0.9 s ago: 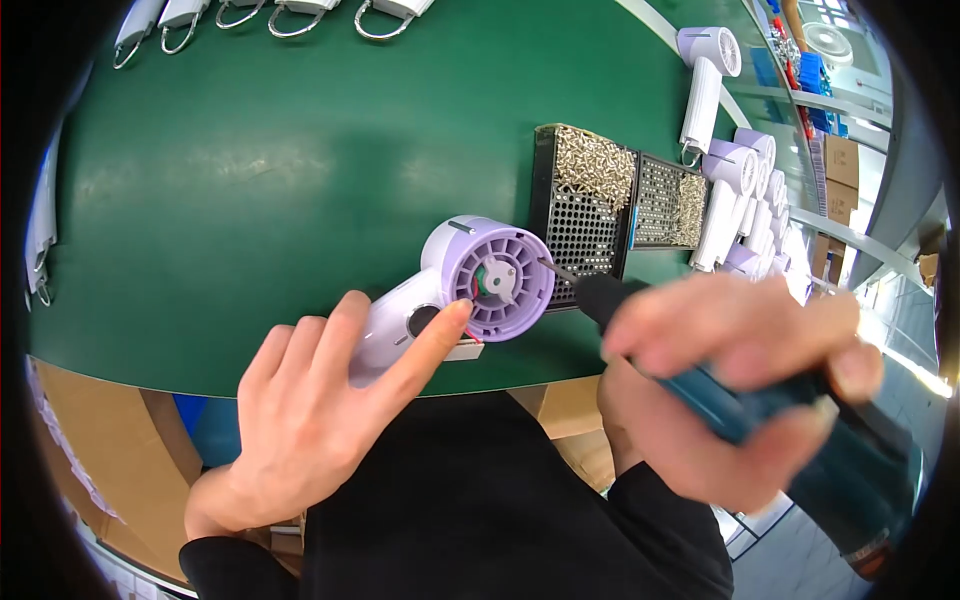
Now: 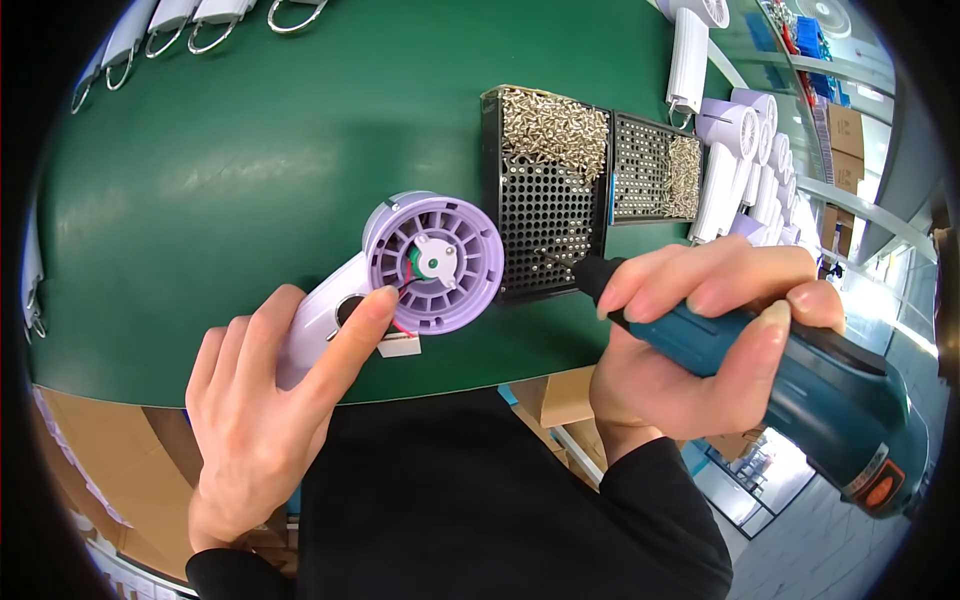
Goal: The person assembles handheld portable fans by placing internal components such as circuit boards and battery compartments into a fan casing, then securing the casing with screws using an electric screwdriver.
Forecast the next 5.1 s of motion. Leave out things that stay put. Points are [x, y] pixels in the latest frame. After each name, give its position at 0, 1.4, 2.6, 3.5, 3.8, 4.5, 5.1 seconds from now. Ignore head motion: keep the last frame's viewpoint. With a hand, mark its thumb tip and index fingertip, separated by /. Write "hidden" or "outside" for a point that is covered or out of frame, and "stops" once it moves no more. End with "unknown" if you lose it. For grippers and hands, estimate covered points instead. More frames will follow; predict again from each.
white and lavender handheld fan: [375, 285] [384, 290] [417, 254] [374, 264] [377, 268] [386, 279] [379, 267]
teal electric screwdriver: [758, 360] [607, 555] [797, 336] [794, 347] [780, 370] [700, 498] [733, 418]
left hand: [320, 351]/[376, 290] [315, 360]/[388, 296] [349, 310]/[432, 251] [326, 333]/[382, 273] [320, 334]/[378, 273] [322, 349]/[382, 291] [308, 344]/[356, 276]
right hand: [779, 340]/[812, 275] outside/[688, 548] [825, 306]/[800, 254] [789, 294]/[807, 250] [789, 338]/[820, 283] unknown

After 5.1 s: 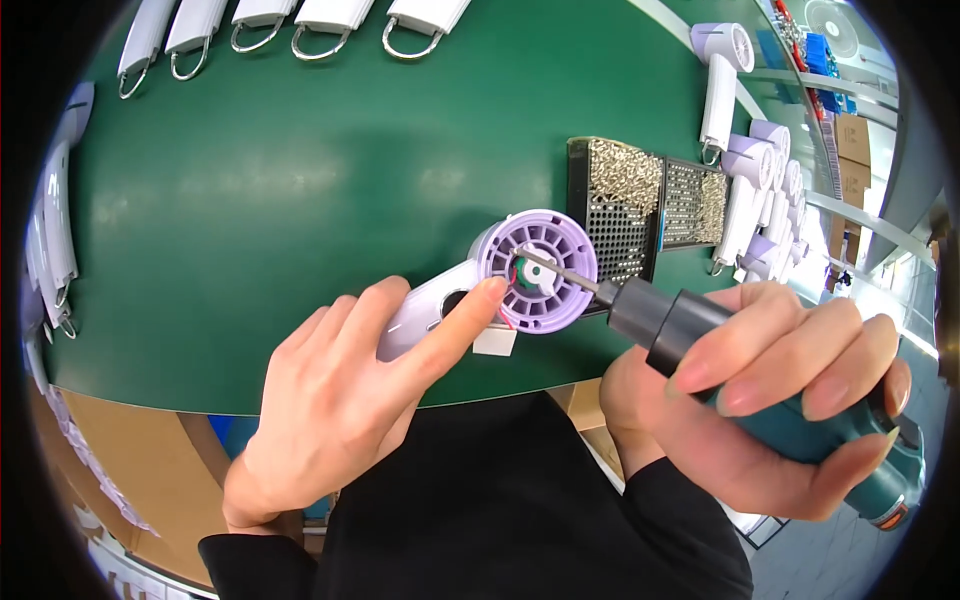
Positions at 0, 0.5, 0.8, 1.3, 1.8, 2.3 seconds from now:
white and lavender handheld fan: [483, 289] [485, 295] [483, 301] [485, 301] [473, 303] [618, 62]
teal electric screwdriver: [762, 390] [740, 391] [739, 399] [785, 470] [774, 456] [790, 371]
left hand: [404, 355]/[472, 298] [409, 365]/[475, 307] [410, 366]/[484, 314] [426, 361]/[513, 310] [410, 357]/[499, 318] [528, 138]/[636, 18]
right hand: [857, 503]/[876, 398] [823, 517]/[867, 402] [865, 462]/[909, 300] [691, 450]/[774, 350] [564, 369]/[716, 324] [814, 376]/[806, 350]

